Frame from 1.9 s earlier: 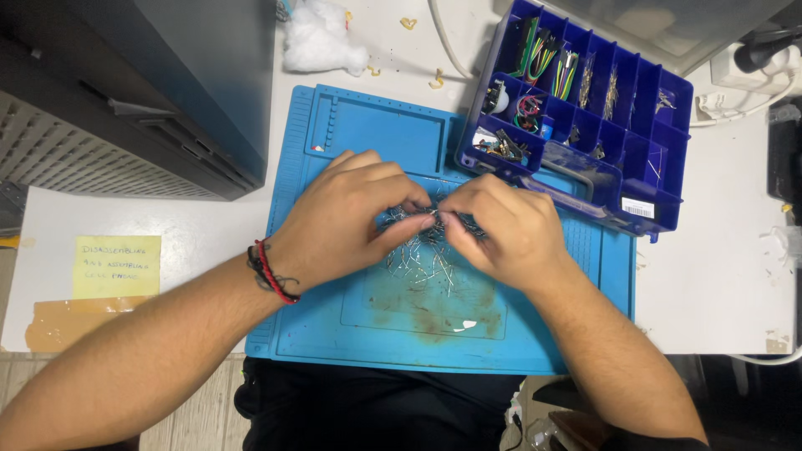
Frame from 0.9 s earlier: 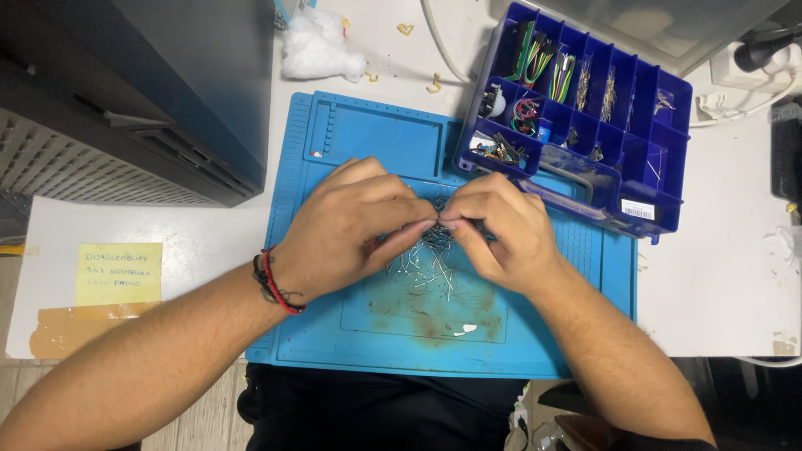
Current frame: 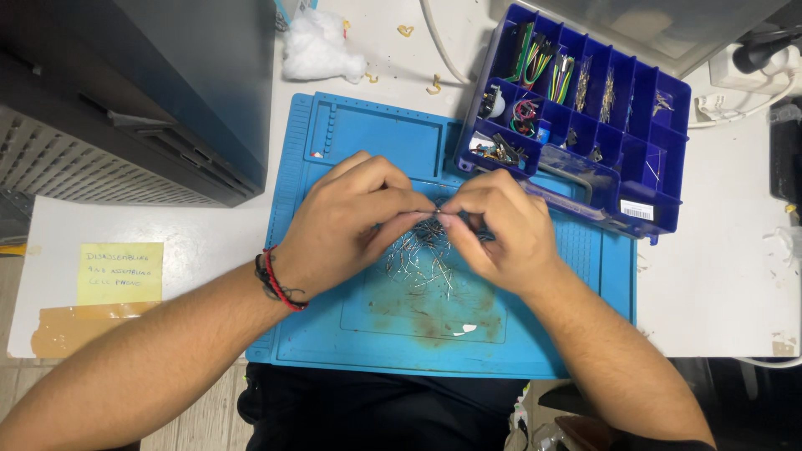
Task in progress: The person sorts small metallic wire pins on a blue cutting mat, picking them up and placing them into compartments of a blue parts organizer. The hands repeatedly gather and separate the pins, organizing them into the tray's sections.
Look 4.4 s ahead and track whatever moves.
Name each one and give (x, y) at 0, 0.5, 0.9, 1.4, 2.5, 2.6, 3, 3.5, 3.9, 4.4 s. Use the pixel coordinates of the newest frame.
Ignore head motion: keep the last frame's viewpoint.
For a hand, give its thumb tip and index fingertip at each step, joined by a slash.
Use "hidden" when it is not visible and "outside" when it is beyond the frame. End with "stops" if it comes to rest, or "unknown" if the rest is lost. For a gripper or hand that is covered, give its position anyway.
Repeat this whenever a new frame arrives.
left hand: (424, 213)/(433, 211) (418, 203)/(420, 202) (414, 220)/(415, 213) (375, 226)/(412, 203) (429, 222)/(427, 218) (429, 221)/(427, 217) (430, 223)/(431, 209) (423, 208)/(421, 203) (423, 225)/(416, 213) (409, 239)/(420, 206)
right hand: (444, 211)/(450, 208) (455, 197)/(458, 198) (637, 107)/(640, 96) (459, 215)/(455, 207) (438, 216)/(440, 211) (437, 218)/(440, 208) (438, 215)/(443, 208) (442, 204)/(444, 202) (633, 99)/(642, 96) (514, 164)/(520, 142)

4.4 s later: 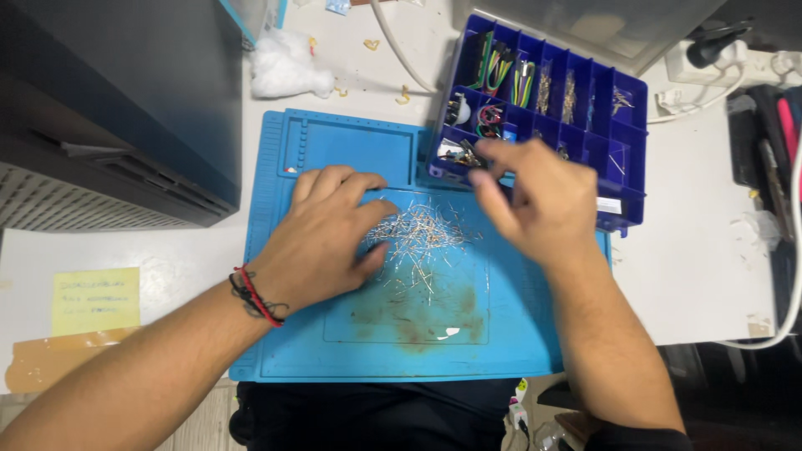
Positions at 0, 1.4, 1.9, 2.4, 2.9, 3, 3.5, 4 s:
thin silver wire pin: hidden (401, 208) (407, 222) (405, 229) (407, 226) (407, 225) (403, 221) (401, 220)
left hand: (384, 248)/(393, 215) (383, 221)/(385, 215) (404, 232)/(403, 228) (398, 229)/(400, 225) (397, 229)/(398, 228) (399, 230)/(398, 228) (394, 225)/(397, 220) (394, 224)/(394, 222)
right hand: (478, 169)/(482, 148) (419, 208)/(420, 204) (411, 219)/(418, 217) (415, 228)/(414, 223) (415, 218)/(420, 220) (414, 217)/(420, 220) (417, 219)/(416, 215) (406, 226)/(416, 213)

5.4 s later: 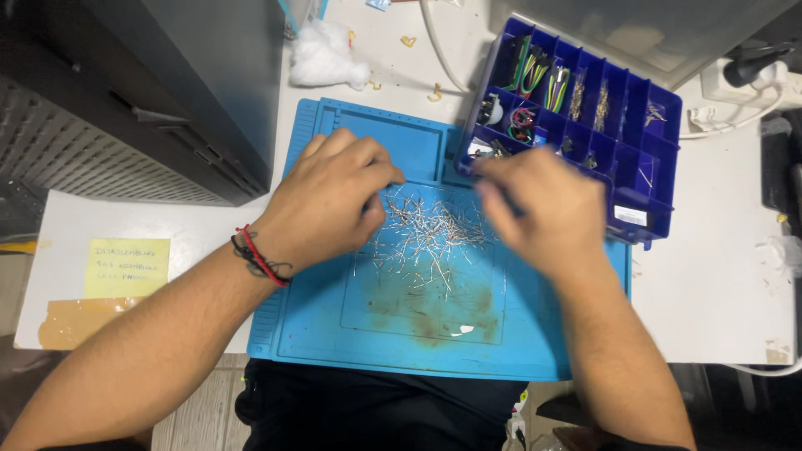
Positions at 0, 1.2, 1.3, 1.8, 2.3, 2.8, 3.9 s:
left hand: (371, 196)/(397, 185) (425, 215)/(426, 212) (427, 214)/(428, 211) (425, 212)/(432, 203) (437, 231)/(444, 199) (430, 214)/(440, 214) (401, 195)/(420, 179)
right hand: (487, 180)/(478, 167) (441, 219)/(444, 218) (443, 217)/(444, 216) (440, 228)/(456, 205) (445, 209)/(446, 206) (447, 214)/(446, 212) (628, 96)/(645, 75)

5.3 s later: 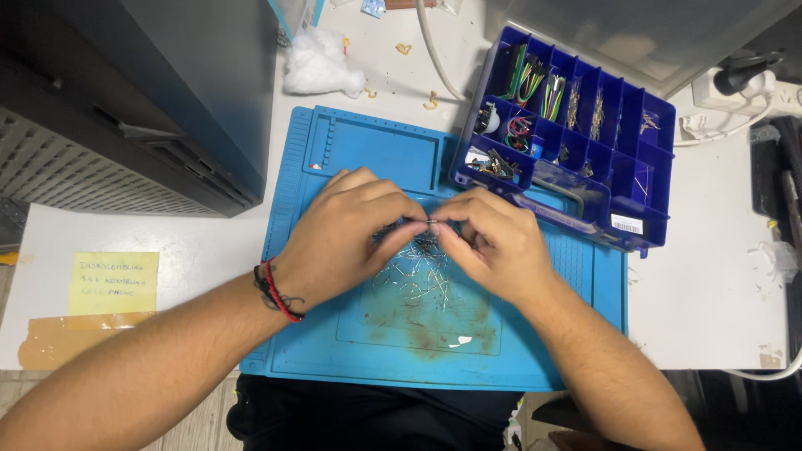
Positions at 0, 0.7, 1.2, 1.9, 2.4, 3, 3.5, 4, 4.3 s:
left hand: (424, 229)/(418, 225) (425, 232)/(430, 227) (425, 233)/(421, 233) (419, 230)/(423, 236) (424, 226)/(432, 220) (429, 244)/(431, 236) (432, 242)/(429, 235) (422, 227)/(429, 224) (422, 235)/(422, 234)
right hand: (437, 228)/(436, 219) (437, 229)/(440, 227) (441, 227)/(443, 223) (464, 215)/(445, 219) (436, 222)/(440, 218) (441, 228)/(441, 226) stops

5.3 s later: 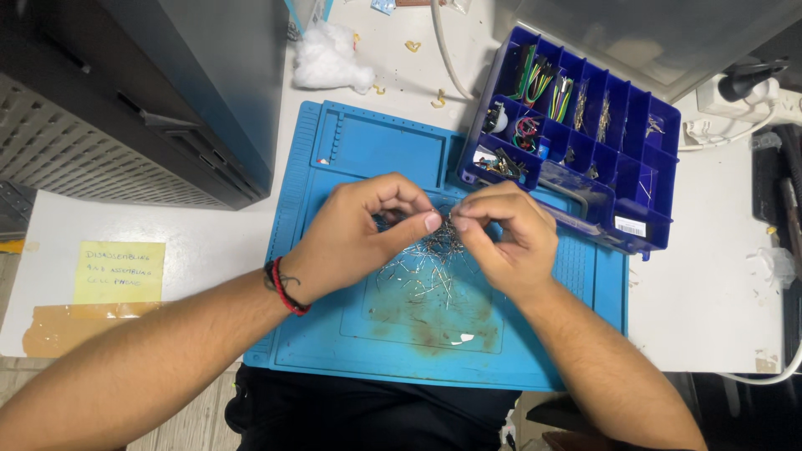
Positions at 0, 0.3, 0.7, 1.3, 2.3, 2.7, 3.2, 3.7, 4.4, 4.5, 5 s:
thin silver wire pin: hidden hidden hidden hidden hidden hidden hidden (429, 223) (445, 214) stops
left hand: (437, 222)/(431, 220) (438, 229)/(443, 220) (434, 225)/(448, 219) (432, 216)/(438, 214) (424, 209)/(424, 208) (409, 216)/(410, 207) (403, 239)/(405, 227) (420, 224)/(419, 222) (429, 217)/(439, 213) stops
right hand: (456, 214)/(464, 212) (444, 221)/(454, 229) (442, 224)/(454, 218) (446, 213)/(447, 210) (616, 100)/(642, 76) (598, 94)/(627, 57) (423, 257)/(426, 218) (431, 228)/(431, 223) (439, 230)/(453, 216) (442, 219)/(452, 213) (451, 213)/(447, 220)

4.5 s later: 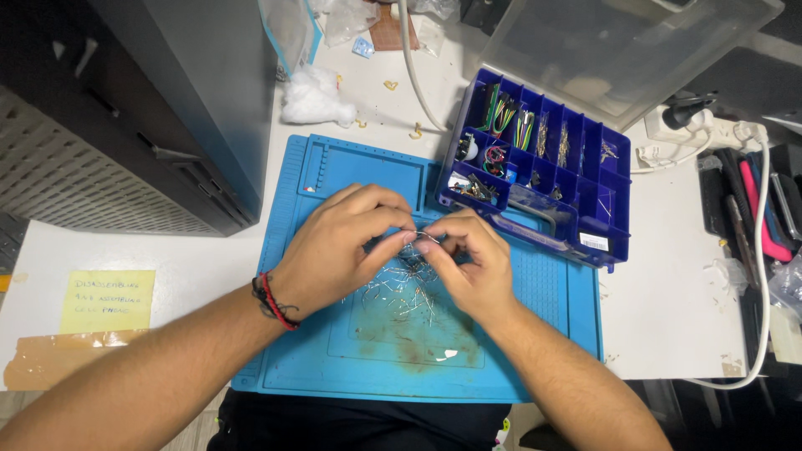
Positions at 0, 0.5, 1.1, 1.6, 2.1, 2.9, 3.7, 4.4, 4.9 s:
left hand: (409, 235)/(417, 229) (406, 234)/(414, 229) (405, 238)/(417, 230) (408, 245)/(409, 236) (406, 245)/(417, 235) (404, 248)/(412, 250) (397, 235)/(401, 225) (361, 220)/(378, 218) (358, 222)/(375, 219)
right hand: (422, 239)/(430, 233) (429, 233)/(426, 239) (426, 229)/(424, 228) (426, 233)/(423, 235) (423, 237)/(423, 237) (425, 244)/(428, 247) (561, 127)/(562, 128) (391, 267)/(390, 238) (391, 272)/(394, 261)

